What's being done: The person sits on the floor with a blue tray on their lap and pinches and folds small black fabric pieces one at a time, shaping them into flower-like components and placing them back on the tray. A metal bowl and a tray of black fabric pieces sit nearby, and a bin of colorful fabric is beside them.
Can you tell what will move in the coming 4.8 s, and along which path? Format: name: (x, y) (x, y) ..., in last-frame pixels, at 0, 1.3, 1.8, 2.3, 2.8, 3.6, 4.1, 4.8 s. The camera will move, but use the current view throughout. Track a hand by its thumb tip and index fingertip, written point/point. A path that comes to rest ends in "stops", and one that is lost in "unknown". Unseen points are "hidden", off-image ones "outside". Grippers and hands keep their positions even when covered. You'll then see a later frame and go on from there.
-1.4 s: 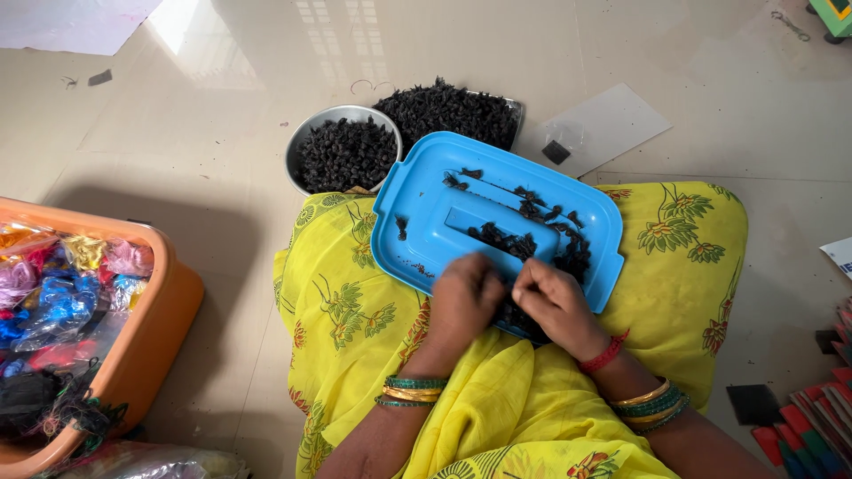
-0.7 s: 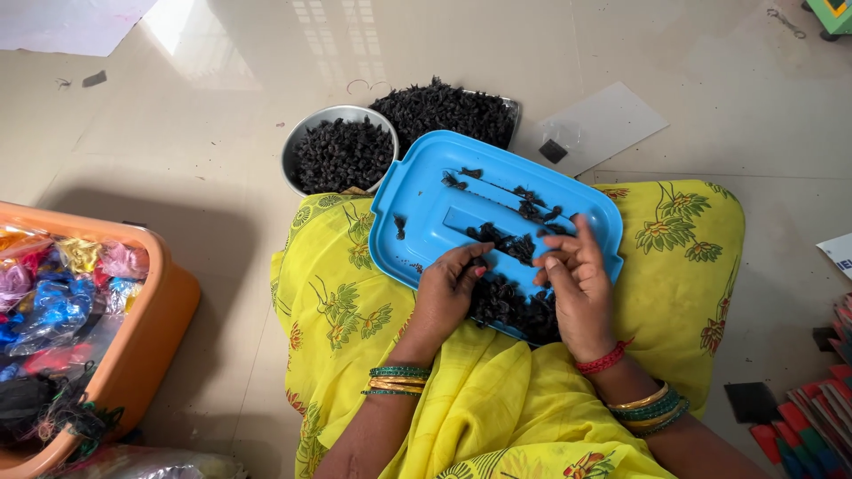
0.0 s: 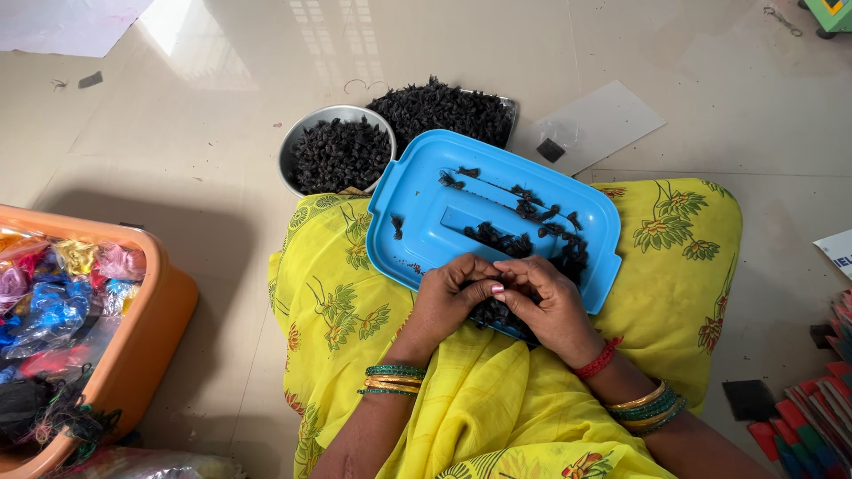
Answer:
bunch of small black fabric pieces: (498, 279) (503, 283) (475, 264) (470, 264) (489, 279) (493, 280) (493, 282) (474, 271)
left hand: (498, 286)/(498, 275) (497, 289)/(496, 274) (482, 265)/(485, 249) (482, 270)/(479, 237) (495, 287)/(492, 249) (492, 282)/(495, 270) (490, 285)/(489, 270) (483, 273)/(480, 265)
right hand: (501, 293)/(497, 268) (513, 285)/(513, 279) (545, 263)/(541, 257) (550, 264)/(586, 219) (501, 293)/(494, 273) (510, 286)/(505, 282) (510, 287)/(506, 282) (509, 293)/(506, 289)

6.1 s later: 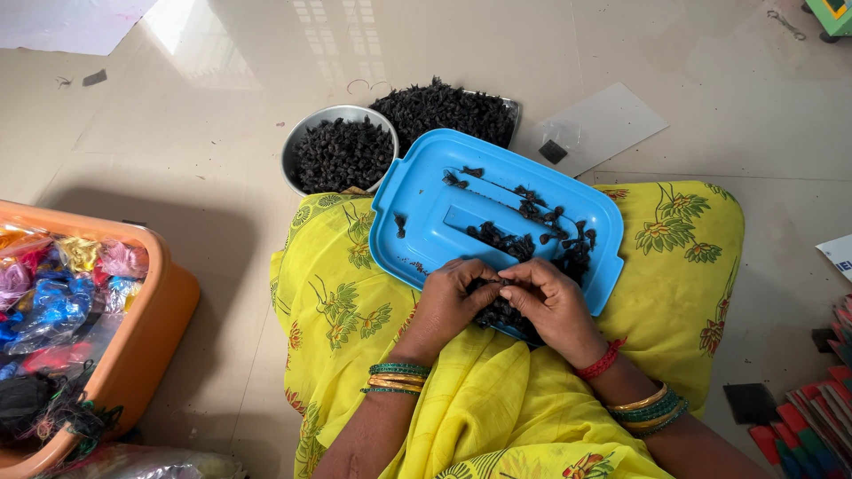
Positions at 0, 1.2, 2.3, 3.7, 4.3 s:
bunch of small black fabric pieces: (497, 282) (479, 272) (471, 270) (484, 282) (458, 266)
left hand: (500, 289)/(492, 281) (484, 264)/(484, 265) (483, 269)/(485, 264) (493, 289)/(484, 263) (474, 261)/(455, 240)
right hand: (505, 293)/(503, 279) (523, 296)/(521, 299) (550, 268)/(572, 215) (508, 290)/(509, 287) (544, 265)/(538, 251)

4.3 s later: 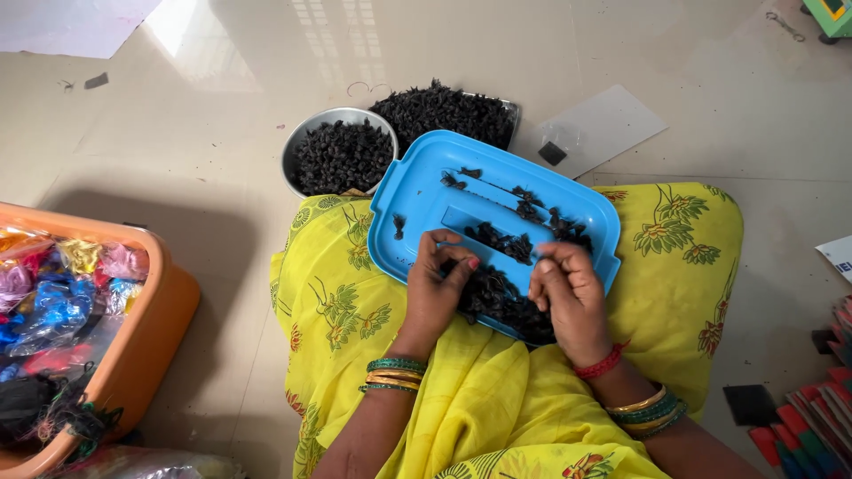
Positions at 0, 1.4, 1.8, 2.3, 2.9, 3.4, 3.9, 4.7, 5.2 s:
bunch of small black fabric pieces: (459, 266) (474, 264) (449, 258) (520, 276) (504, 276) (498, 276) (504, 279) (511, 285) (510, 286)
left hand: (476, 262)/(457, 240) (485, 275)/(482, 241) (456, 246)/(449, 253) (490, 278)/(471, 229) (500, 278)/(498, 264) (492, 273)/(494, 251) (495, 276)/(510, 262) (511, 294)/(508, 277) (506, 295)/(504, 278)
right hand: (546, 266)/(539, 252) (519, 286)/(511, 282) (540, 307)/(516, 309) (532, 289)/(536, 254) (516, 296)/(523, 271) (511, 297)/(504, 273) (517, 288)/(517, 277) (528, 279)/(520, 284) (519, 283)/(518, 297)

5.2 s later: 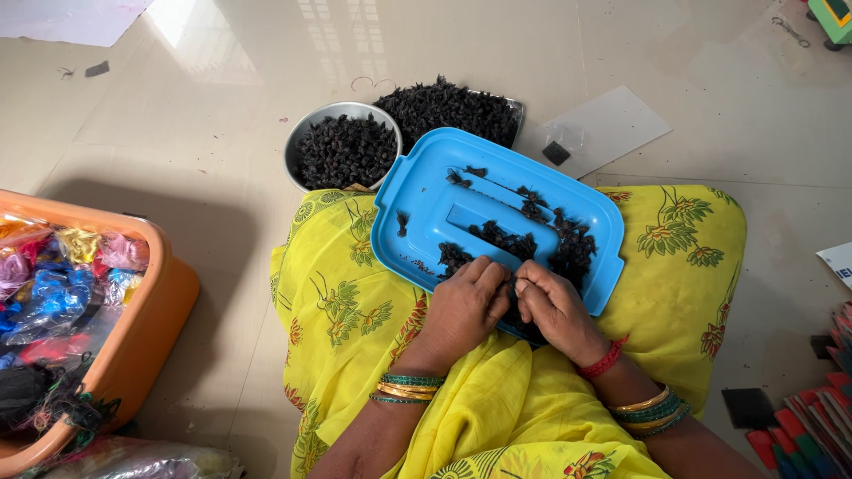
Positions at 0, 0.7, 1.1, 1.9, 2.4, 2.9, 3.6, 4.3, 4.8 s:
bunch of small black fabric pieces: (511, 285) (473, 258) (481, 246) (507, 266) (503, 272) (461, 239) (478, 260) (508, 286) (504, 287)
left hand: (507, 293)/(506, 276) (474, 266)/(474, 245) (467, 268)/(480, 240) (497, 288)/(503, 253) (497, 291)/(497, 260) (456, 247)/(454, 228) (477, 266)/(477, 250) (505, 292)/(510, 281) (504, 281)/(495, 283)
right hand: (520, 282)/(519, 296) (541, 270)/(535, 265) (541, 269)/(560, 235) (507, 293)/(514, 282) (507, 302)/(514, 293) (517, 324)/(523, 317) (519, 299)/(514, 273) (525, 295)/(524, 270) (529, 300)/(528, 286)

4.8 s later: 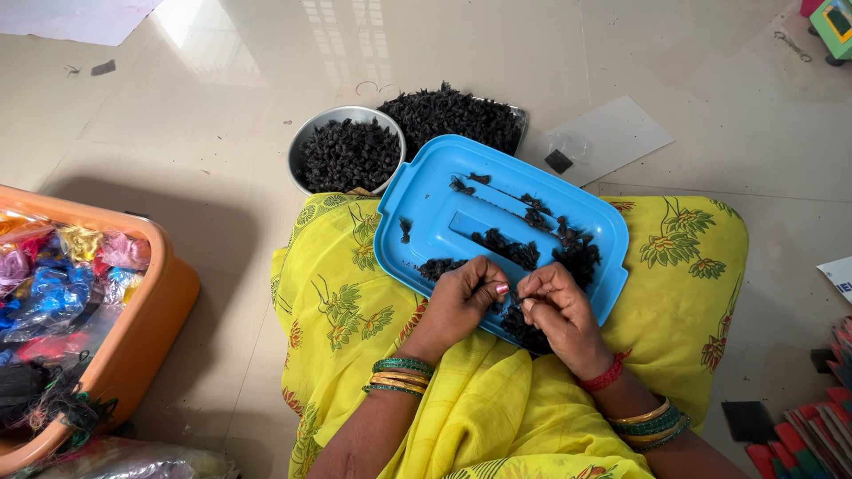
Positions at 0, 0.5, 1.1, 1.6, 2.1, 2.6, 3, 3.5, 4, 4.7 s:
bunch of small black fabric pieces: (506, 291) (501, 287) (475, 268) (478, 273) (485, 282) (471, 283) (473, 281) (475, 242) (474, 222) (454, 181)
left hand: (506, 286)/(497, 287) (500, 280)/(495, 284) (480, 261)/(479, 264) (486, 267)/(487, 265) (498, 282)/(505, 270) (451, 258)/(468, 222) (451, 276)/(458, 221) (491, 245)/(486, 232) (474, 229)/(475, 216) (452, 187)/(451, 177)
right hand: (530, 305)/(530, 291) (539, 311)/(538, 302) (535, 298)/(548, 282) (524, 287)/(530, 264) (540, 288)/(537, 281) (590, 303)/(562, 286) (486, 306)/(478, 289) (498, 245)/(498, 237) (490, 231)/(489, 219) (473, 194)/(472, 183)

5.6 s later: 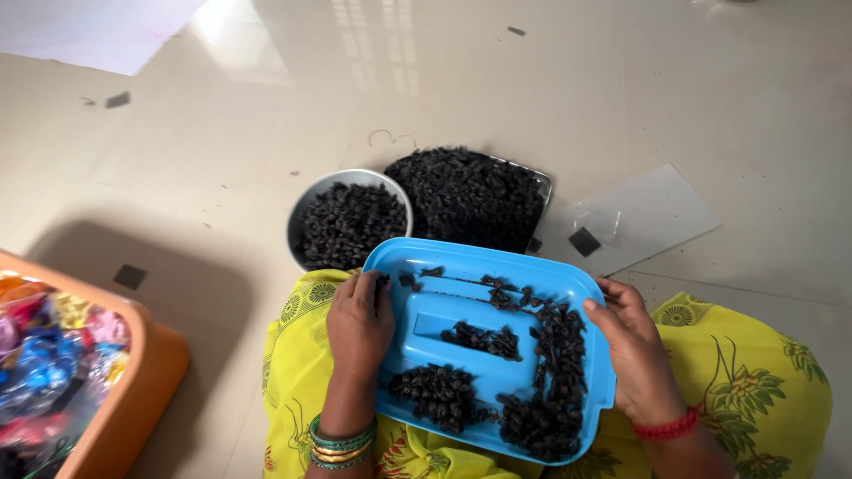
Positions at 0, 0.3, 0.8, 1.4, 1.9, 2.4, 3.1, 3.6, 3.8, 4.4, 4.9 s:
blue plastic tray: (486, 346) (483, 354) (484, 328) (450, 276) (397, 275) (386, 232) (388, 241) (378, 217) stops
bunch of small black fabric pieces: (381, 285) (374, 291) (341, 283) (289, 317) (305, 312) (327, 218) (382, 200) (393, 191) (394, 192) (399, 193) (392, 197)
left hand: (385, 284)/(378, 275) (385, 288)/(374, 278) (355, 278)/(343, 273) (320, 303)/(306, 290) (327, 300)/(313, 295) (342, 206)/(342, 216) (388, 194)/(393, 198) (398, 193)/(405, 193) (396, 192)/(403, 192) (399, 194)/(395, 188) (391, 192)/(388, 189)
right hand: (587, 305)/(587, 283) (599, 330)/(607, 293) (644, 330)/(632, 265) (613, 208)/(603, 143) (503, 203)/(496, 184) (465, 174)/(455, 168) (456, 187)/(452, 160) (403, 202)/(403, 180) (403, 197)/(400, 178) (408, 195)/(415, 193) (404, 202)/(415, 215)

